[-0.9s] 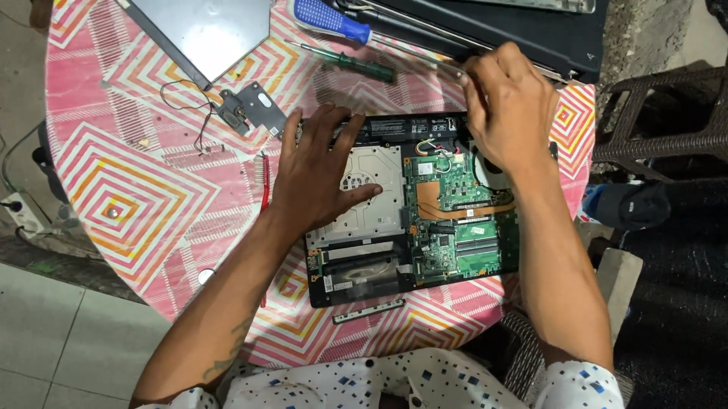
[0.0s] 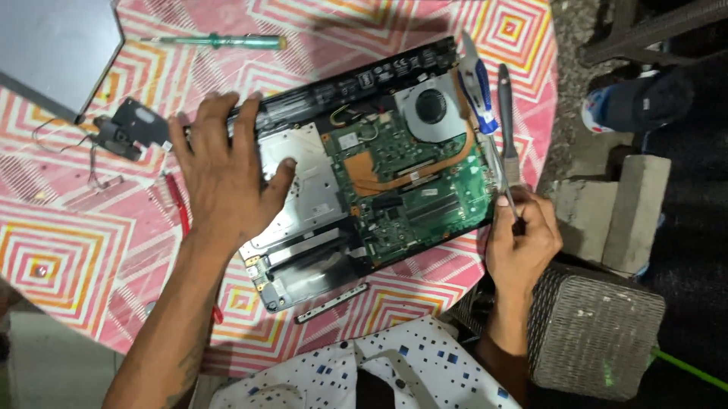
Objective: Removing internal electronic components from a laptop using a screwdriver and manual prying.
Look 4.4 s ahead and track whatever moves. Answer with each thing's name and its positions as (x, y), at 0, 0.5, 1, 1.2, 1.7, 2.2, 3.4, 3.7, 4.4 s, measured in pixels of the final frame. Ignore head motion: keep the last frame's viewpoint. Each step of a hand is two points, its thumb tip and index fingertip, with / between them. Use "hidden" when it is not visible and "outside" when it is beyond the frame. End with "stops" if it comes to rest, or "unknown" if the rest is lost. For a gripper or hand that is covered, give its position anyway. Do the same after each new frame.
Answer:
blue-handled screwdriver: (488, 128) (468, 151) (482, 165) (476, 168) (298, 129) (307, 121) (308, 116) (306, 118) (310, 126)
left hand: (292, 161)/(256, 99) (282, 140)/(250, 84) (268, 140)/(238, 89) (314, 184)/(304, 156) (321, 224)/(316, 217) (335, 239)/(338, 220) (328, 225)/(334, 218) (333, 225)/(333, 218) (283, 154)/(270, 121)
right hand: (506, 200)/(505, 221) (486, 208)/(486, 227) (487, 214)/(488, 232) (483, 218)/(485, 225) (386, 146)/(396, 149) (390, 147)/(400, 148) (394, 146)/(403, 148) (391, 144)/(401, 147) (375, 156)/(392, 151)

